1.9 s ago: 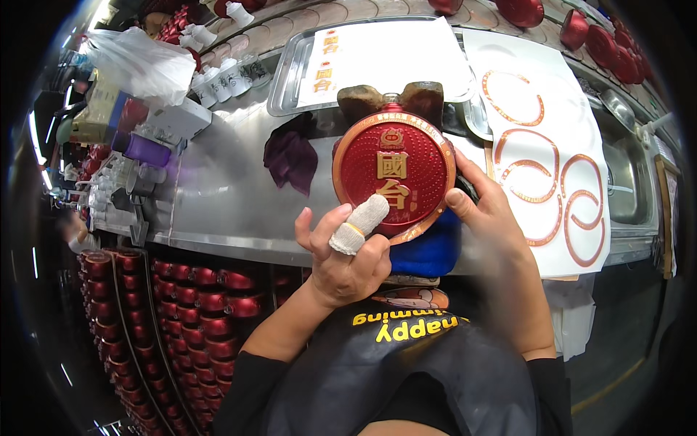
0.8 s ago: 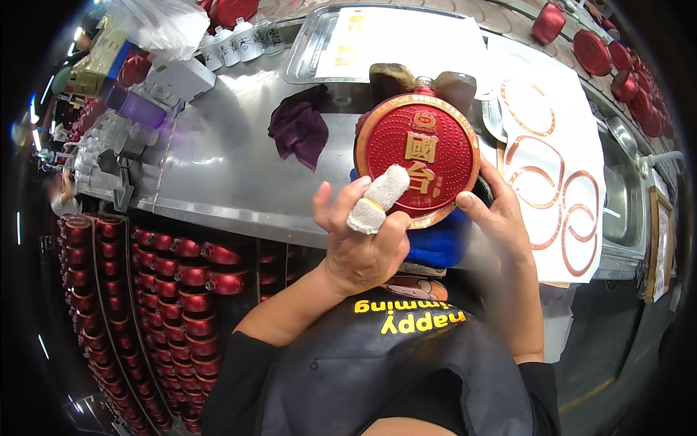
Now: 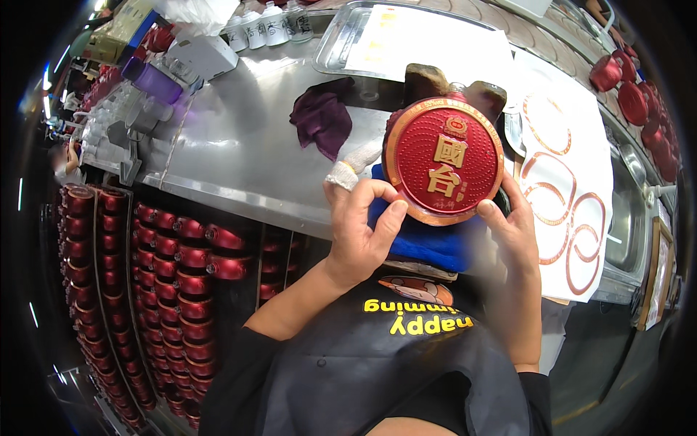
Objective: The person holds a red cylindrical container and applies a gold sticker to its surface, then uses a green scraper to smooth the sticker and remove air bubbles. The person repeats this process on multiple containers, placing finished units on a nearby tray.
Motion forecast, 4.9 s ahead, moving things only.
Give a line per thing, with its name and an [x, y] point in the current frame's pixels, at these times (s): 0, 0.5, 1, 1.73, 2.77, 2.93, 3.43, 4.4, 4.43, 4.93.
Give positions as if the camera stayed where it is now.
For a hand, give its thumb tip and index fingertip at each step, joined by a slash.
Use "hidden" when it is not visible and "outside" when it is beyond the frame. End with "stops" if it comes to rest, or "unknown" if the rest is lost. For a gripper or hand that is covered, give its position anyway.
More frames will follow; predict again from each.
green scraper: [501, 203] [501, 203] [501, 203] hidden hidden hidden hidden [508, 221] [501, 219] [498, 223]
left hand: [400, 204]/[392, 200] [406, 195]/[392, 189] [429, 210]/[378, 142] [426, 208]/[380, 138] [437, 217]/[374, 142] [431, 221]/[373, 151] [432, 223]/[413, 136] [445, 242]/[425, 157] [441, 233]/[409, 149] [422, 208]/[373, 132]
right hand: [476, 204]/[485, 159] [480, 203]/[488, 163] [467, 214]/[490, 165] [470, 210]/[490, 166] [478, 210]/[496, 170] [478, 211]/[494, 171] [470, 217]/[485, 174] [500, 220]/[507, 211] [499, 215]/[505, 206] [491, 230]/[499, 219]

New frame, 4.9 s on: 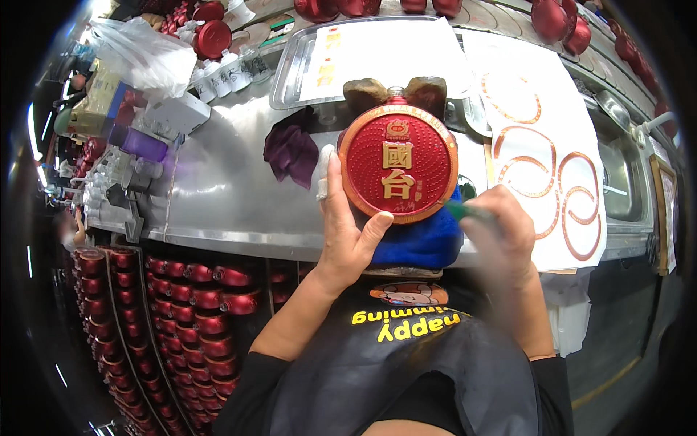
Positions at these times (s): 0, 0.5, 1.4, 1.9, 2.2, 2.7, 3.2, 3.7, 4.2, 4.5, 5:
round red bottle with gold rim: [397, 162] [397, 162] [396, 162] [407, 164] [406, 161] [408, 155] [405, 161] [399, 162] [398, 162] [404, 160] [414, 157]
green scraper: [466, 211] [468, 184] [468, 184] [468, 184] [468, 184] [468, 184] [468, 184] hidden hidden hidden hidden
right hand: [466, 220]/[469, 207] [451, 222]/[437, 203] [471, 218]/[458, 183] [471, 217]/[461, 183] [471, 215]/[464, 182] [473, 215]/[466, 182] [462, 212]/[445, 179] [450, 228]/[434, 198] [447, 231]/[422, 209] [453, 226]/[429, 206] [461, 222]/[438, 205]

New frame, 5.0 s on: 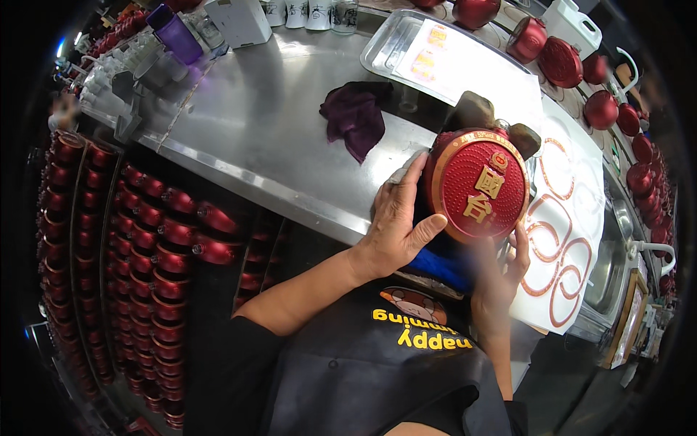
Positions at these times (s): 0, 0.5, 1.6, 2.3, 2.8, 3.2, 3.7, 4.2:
green scraper: hidden hidden hidden [490, 237] [541, 177] [534, 233] [512, 238] [520, 227]
purple cloth: [354, 118] [354, 118] [354, 118] [354, 118] [354, 118] [362, 114] [501, 105] [431, 128]
gold ring sticker: [493, 137] [493, 137] [501, 145] [521, 143] [507, 137] [520, 149] stops
left hand: [446, 224]/[417, 155] [455, 227]/[420, 151] [481, 209]/[486, 135] [448, 234]/[427, 153] [443, 226]/[419, 150] [360, 131]/[360, 112] [504, 155]/[509, 150] [427, 175]/[440, 157]
right hand: [485, 257]/[480, 235] [490, 260]/[484, 235] [467, 268]/[468, 245] [493, 244]/[505, 232] [543, 172]/[544, 164] [536, 231]/[537, 219] [514, 230]/[519, 220] [518, 226]/[520, 218]

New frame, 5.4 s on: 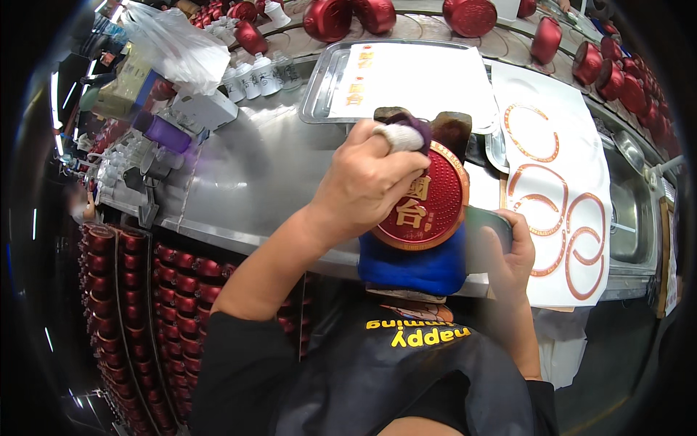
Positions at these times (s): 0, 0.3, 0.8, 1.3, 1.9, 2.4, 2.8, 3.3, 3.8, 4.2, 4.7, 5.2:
round red bottle with gold rim: [420, 196] [420, 196] [420, 196] [420, 196] [420, 196] [420, 196] [420, 196] [409, 221] [300, 296] [246, 346] [246, 326] hidden
round red bottle: hidden hidden hidden hidden hidden [390, 5] [390, 5] [468, 14] [506, 11] [547, 14] [550, 13] [438, 183]
green scraper: [487, 233] [484, 228] [492, 224] [491, 228] [476, 229] [469, 241] [554, 199] hidden hidden hidden hidden [478, 228]
purple cloth: [407, 130] [398, 152] [405, 162] [403, 193] [391, 212] [376, 155] [323, 175] stops
gold ring sticker: [440, 149] [440, 149] [440, 149] [440, 149] [440, 149] [440, 149] [440, 149] [437, 176] [274, 302] [224, 342] hidden hidden
left hand: [416, 173]/[425, 161] [422, 204]/[437, 189] [424, 220]/[440, 209] [419, 252]/[432, 245] [394, 274]/[417, 253] [378, 176]/[387, 152] [336, 133]/[332, 114] [433, 169]/[414, 157] [274, 271]/[263, 260] [224, 342]/[221, 345] [235, 318]/[232, 329] [307, 255]/[287, 216]
right hand: [484, 228]/[491, 215] [478, 223]/[484, 212] [486, 228]/[494, 216] [482, 232]/[489, 217] [464, 232]/[476, 218] [464, 232]/[473, 219] [550, 186]/[545, 156] [468, 15]/[483, 9] unknown

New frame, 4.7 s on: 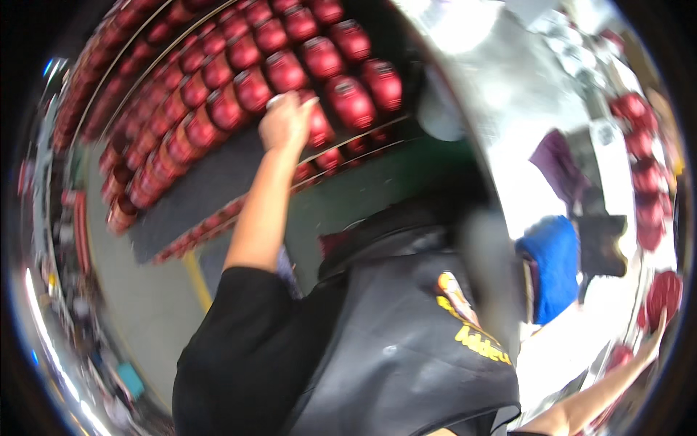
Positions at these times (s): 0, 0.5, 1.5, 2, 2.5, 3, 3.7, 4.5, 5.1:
round red bottle: [662, 301] [625, 292] [602, 260] [594, 259] [586, 262] [586, 262] [584, 269] [571, 258] [572, 259]
gold character sticker: hidden hidden hidden [619, 167] [645, 181] [656, 258] [637, 309] [625, 307] [604, 271]
left hand: [314, 103]/[294, 106] [549, 201]/[566, 166] [594, 246]/[597, 218] [582, 254]/[589, 224] [616, 193]/[616, 173] [635, 247]/[635, 239] [623, 274]/[630, 264] [596, 248]/[596, 220] [570, 274]/[608, 221]
right hand: [647, 325]/[663, 307] [620, 319]/[627, 290] [637, 246]/[641, 227] [617, 160]/[621, 161] [640, 190]/[643, 193] [648, 258]/[647, 262] [631, 309]/[630, 312] [617, 320]/[618, 322] [601, 269]/[606, 273]

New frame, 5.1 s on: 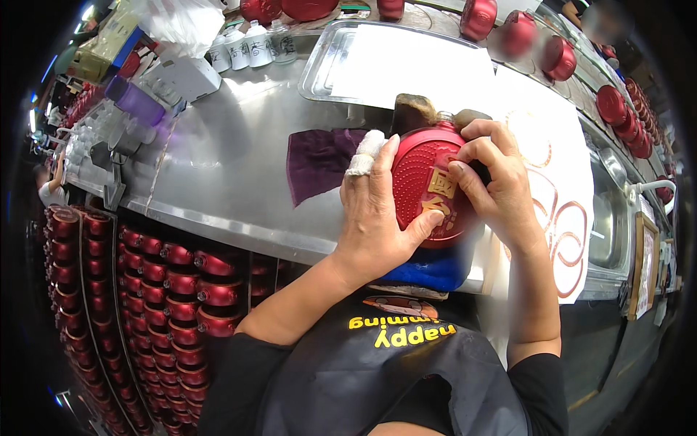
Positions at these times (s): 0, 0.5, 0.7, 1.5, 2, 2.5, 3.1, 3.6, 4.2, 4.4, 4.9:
green scraper: hidden hidden hidden hidden hidden hidden hidden [431, 278] [438, 263] [442, 171] [441, 262]
left hand: [434, 217]/[391, 138] [435, 219]/[391, 140] [435, 217]/[392, 140] [435, 213]/[392, 140] [435, 212]/[392, 141] [431, 196]/[395, 137] [443, 153]/[413, 130] [433, 242]/[447, 190] [412, 248]/[366, 177] [419, 253]/[366, 171] [420, 261]/[408, 195]
right hand: [457, 164]/[465, 160] [455, 162]/[464, 159] [453, 163]/[464, 158] [450, 163]/[464, 157] [451, 162]/[462, 156] [476, 154]/[481, 142] [483, 182]/[490, 146] [456, 272]/[456, 263] [442, 239]/[440, 229] [444, 191]/[441, 187] [469, 272]/[465, 260]

